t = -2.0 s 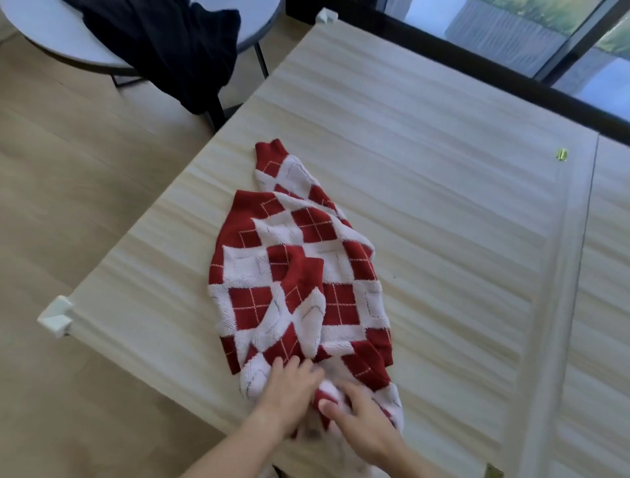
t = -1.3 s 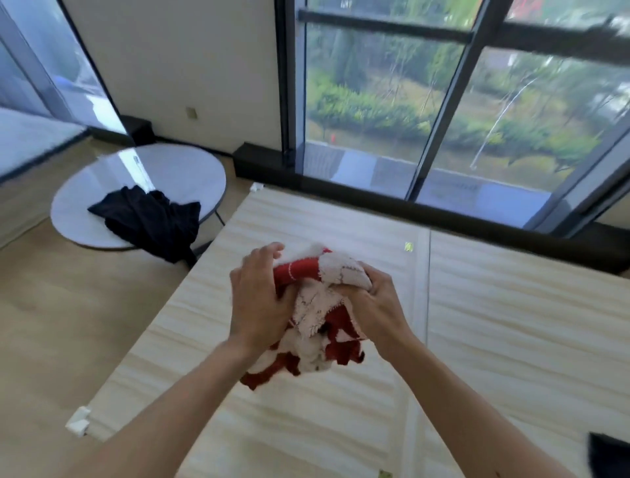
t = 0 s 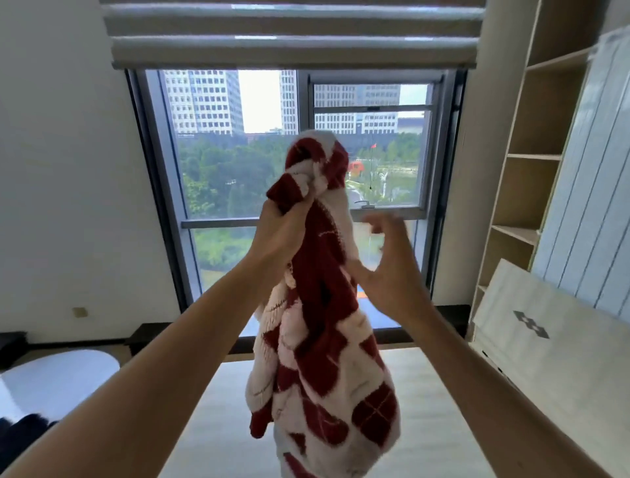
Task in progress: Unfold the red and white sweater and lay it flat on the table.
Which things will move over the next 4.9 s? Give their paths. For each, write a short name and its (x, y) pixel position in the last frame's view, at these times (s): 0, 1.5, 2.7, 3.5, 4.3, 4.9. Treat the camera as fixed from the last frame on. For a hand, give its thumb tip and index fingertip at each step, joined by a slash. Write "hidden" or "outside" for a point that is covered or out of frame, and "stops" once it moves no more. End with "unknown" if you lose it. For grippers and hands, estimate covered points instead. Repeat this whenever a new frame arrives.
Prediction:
red and white argyle sweater: (325, 335) (406, 369) (417, 380) (402, 431) outside outside
left hand: (318, 189)/(318, 189) (339, 278)/(320, 277) (347, 290)/(329, 292) (289, 362)/(290, 355) (285, 429)/(275, 420) outside
right hand: (344, 249)/(358, 212) (449, 214)/(458, 223) (478, 266)/(479, 262) (470, 362)/(464, 357) (365, 422)/(363, 422) outside

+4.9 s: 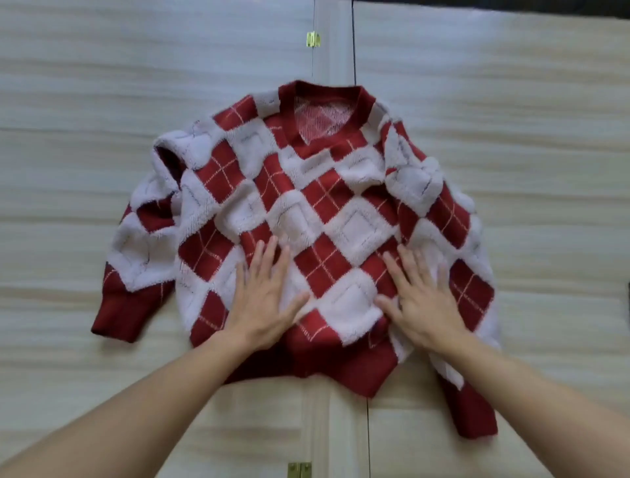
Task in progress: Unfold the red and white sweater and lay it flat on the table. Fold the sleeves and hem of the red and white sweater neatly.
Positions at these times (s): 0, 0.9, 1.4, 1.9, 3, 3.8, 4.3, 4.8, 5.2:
red and white argyle sweater: (300, 241) (311, 243) (299, 285) hidden (373, 248) (316, 271) (315, 274) (284, 262) (265, 252)
left hand: (309, 292)/(288, 243) (191, 379)/(206, 380) (361, 300)/(353, 274) (435, 253)/(411, 205) (439, 247)/(405, 201) (429, 247)/(405, 202) (225, 261)/(220, 231) (78, 272)/(68, 255) outside
right hand: (376, 292)/(389, 250) (460, 414)/(459, 403) (510, 377)/(510, 350) unknown

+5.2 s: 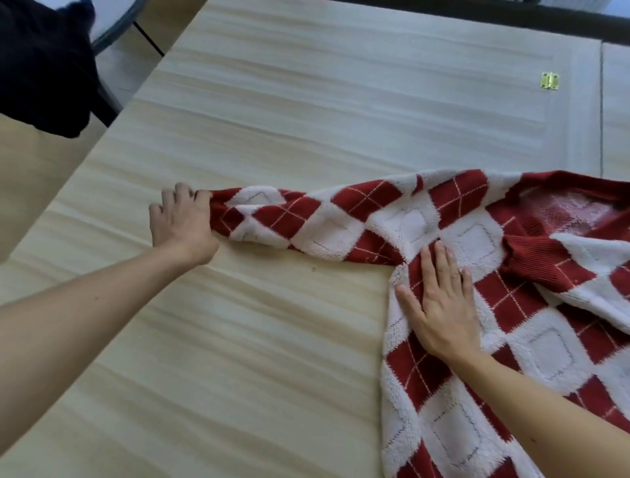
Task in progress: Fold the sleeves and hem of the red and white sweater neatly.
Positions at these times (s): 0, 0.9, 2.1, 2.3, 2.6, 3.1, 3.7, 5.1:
red and white argyle sweater: (532, 340) (492, 307) (559, 378) (559, 375) (533, 357) (585, 414) outside outside
left hand: (201, 234)/(201, 202) (203, 185)/(193, 201) (581, 303)/(573, 260) (573, 256)/(560, 210) (539, 243)/(517, 166) (569, 241)/(562, 232) outside outside/(486, 414)
right hand: (403, 283)/(431, 246) (403, 285)/(429, 250) outside outside outside outside outside outside

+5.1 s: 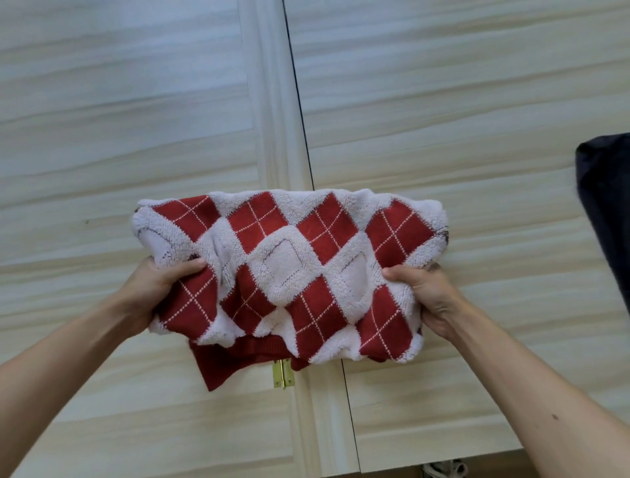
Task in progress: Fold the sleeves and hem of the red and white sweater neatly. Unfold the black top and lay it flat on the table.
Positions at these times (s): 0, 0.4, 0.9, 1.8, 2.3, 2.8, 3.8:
red and white argyle sweater: (292, 276) (527, 212) outside outside stops
left hand: (218, 267)/(208, 252) (484, 159)/(482, 123) outside outside unknown
right hand: (383, 276)/(383, 257) outside outside outside unknown

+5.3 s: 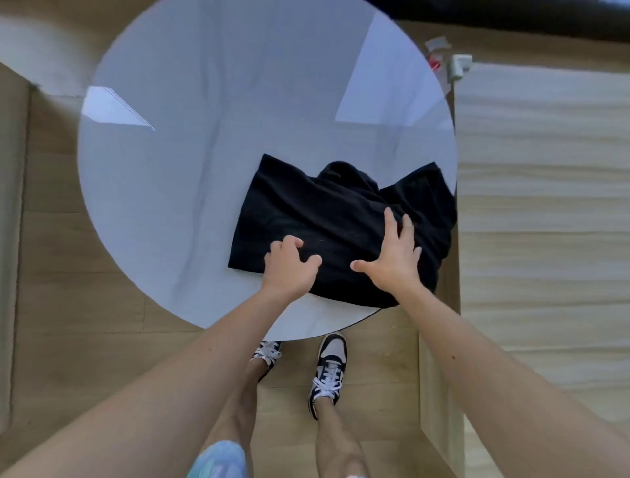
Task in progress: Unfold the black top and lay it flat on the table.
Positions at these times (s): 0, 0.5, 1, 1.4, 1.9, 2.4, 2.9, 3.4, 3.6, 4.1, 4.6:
black top with pearl trim: (340, 232) (317, 230) outside hidden hidden hidden hidden hidden hidden hidden hidden
left hand: (318, 257)/(303, 244) (353, 227)/(337, 217) unknown
right hand: (354, 265)/(391, 211) (361, 250)/(370, 228) unknown

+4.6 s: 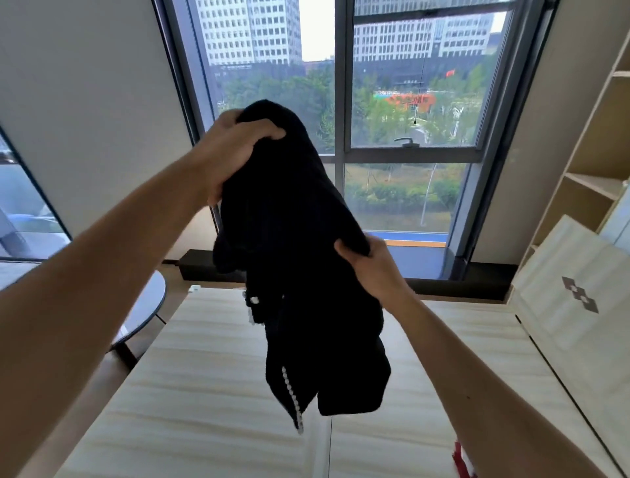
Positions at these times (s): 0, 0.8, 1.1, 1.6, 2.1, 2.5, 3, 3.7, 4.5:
black top with pearl trim: (300, 266) (303, 293) (305, 267) (253, 347) (278, 361) (350, 350) (342, 362) (267, 319) (272, 321)
left hand: (290, 131)/(281, 128) (294, 353)/(261, 271) (253, 269)/(264, 266) (282, 177)/(283, 188) (282, 305)/(293, 325) (328, 316)/(330, 334) (310, 280)/(307, 264) (287, 234)/(289, 221) (191, 283)/(194, 278)
right hand: (335, 244)/(337, 247) (327, 173)/(334, 184) (334, 174)/(338, 186) (259, 246)/(259, 211) (290, 228)/(279, 211) (343, 233)/(332, 216) (389, 289)/(387, 271) (282, 299)/(292, 294) (388, 255)/(376, 253)

